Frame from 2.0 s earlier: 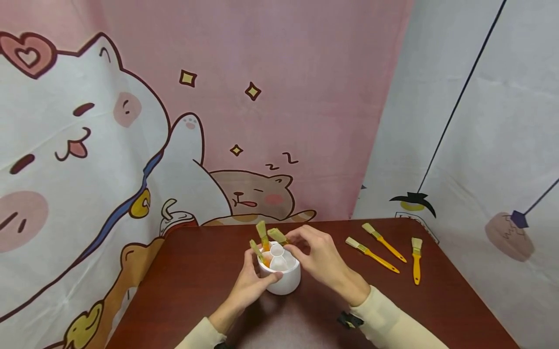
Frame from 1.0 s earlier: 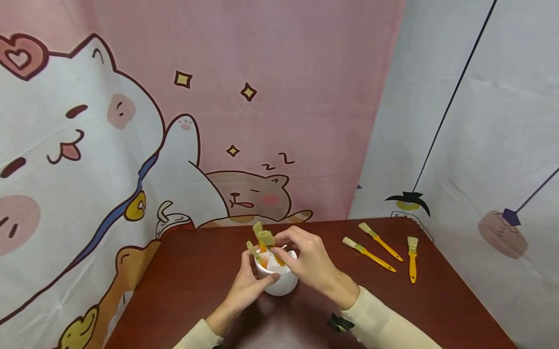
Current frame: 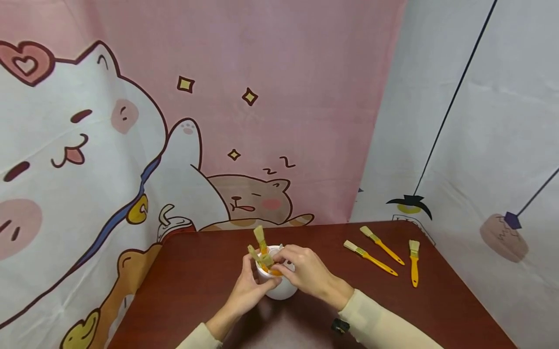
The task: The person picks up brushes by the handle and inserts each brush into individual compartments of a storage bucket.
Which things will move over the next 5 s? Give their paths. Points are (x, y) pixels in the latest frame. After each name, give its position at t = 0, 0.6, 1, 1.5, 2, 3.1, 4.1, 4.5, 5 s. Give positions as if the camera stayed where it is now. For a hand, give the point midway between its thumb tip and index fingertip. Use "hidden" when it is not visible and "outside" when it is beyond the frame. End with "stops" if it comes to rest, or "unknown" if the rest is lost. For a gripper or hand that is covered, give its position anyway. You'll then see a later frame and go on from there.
right hand: (279, 267) (283, 271) (283, 273) (282, 273) (284, 271) (299, 264) (315, 257) (320, 257) (329, 253)

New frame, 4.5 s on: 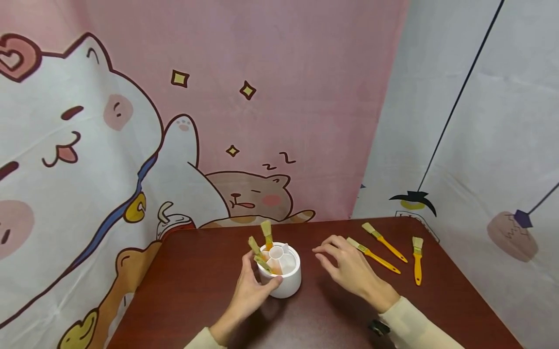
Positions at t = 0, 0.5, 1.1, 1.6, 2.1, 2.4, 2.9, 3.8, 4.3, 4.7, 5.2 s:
yellow-handled paintbrush: (372, 255) (372, 255) (372, 255) (372, 255) (372, 255) (372, 255) (372, 255) (355, 250) (352, 252) stops
right hand: (321, 256) (331, 253) (344, 248) (355, 246) (363, 247) (367, 246) (368, 246) (371, 245) (366, 247) stops

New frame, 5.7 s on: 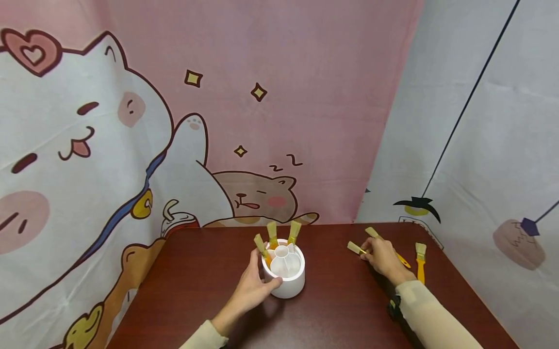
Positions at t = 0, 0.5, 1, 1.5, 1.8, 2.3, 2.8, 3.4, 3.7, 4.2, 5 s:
yellow-handled paintbrush: (365, 253) (362, 255) (360, 255) (355, 254) (353, 253) (346, 253) (339, 253) (328, 255) (319, 255) (302, 256) (284, 254)
right hand: (370, 254) (366, 257) (363, 257) (358, 257) (356, 256) (349, 254) (341, 254) (329, 256) (322, 257) (306, 257) (288, 255)

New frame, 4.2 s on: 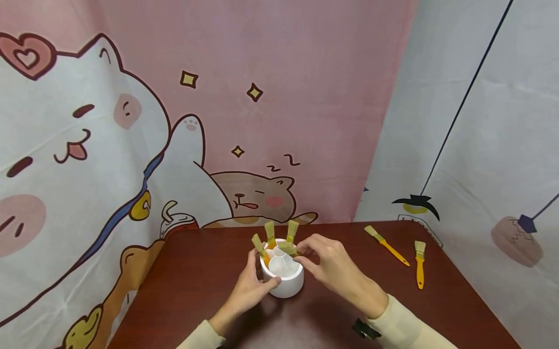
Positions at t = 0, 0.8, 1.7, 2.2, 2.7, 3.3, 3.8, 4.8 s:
yellow-handled paintbrush: (299, 256) (278, 256) (279, 262) (280, 268) (277, 270) (277, 271) (270, 260) (270, 260)
right hand: (303, 257) (285, 256) (279, 259) (281, 267) (279, 273) (280, 271) (294, 269) (341, 250)

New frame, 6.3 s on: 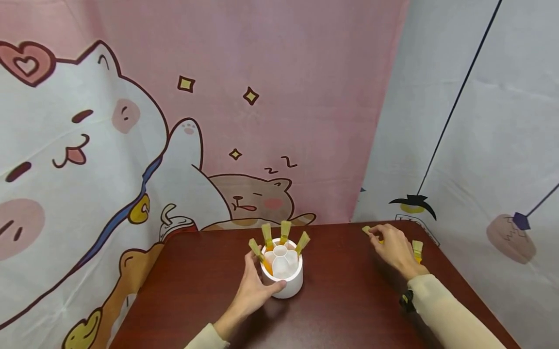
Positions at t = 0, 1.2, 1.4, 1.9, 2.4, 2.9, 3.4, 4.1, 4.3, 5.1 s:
yellow-handled paintbrush: (381, 241) (377, 239) (377, 239) (374, 243) (367, 243) (356, 242) (347, 244) (339, 243) (336, 242) (316, 253)
right hand: (377, 234) (384, 239) (384, 239) (381, 241) (370, 242) (360, 242) (351, 246) (343, 242) (339, 241) (318, 249)

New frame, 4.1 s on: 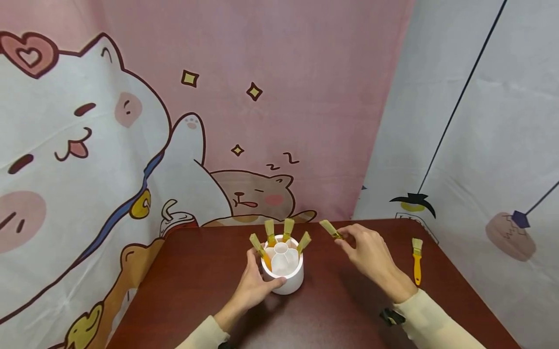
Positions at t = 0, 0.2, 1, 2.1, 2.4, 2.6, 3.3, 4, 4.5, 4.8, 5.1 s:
yellow-handled paintbrush: (341, 239) (338, 238) (318, 250) (283, 254) (280, 255) (280, 257) (278, 267) (273, 270) stops
right hand: (344, 239) (341, 238) (320, 245) (288, 255) (286, 255) (286, 258) (284, 272) (284, 271) (294, 266) (310, 256) (337, 242)

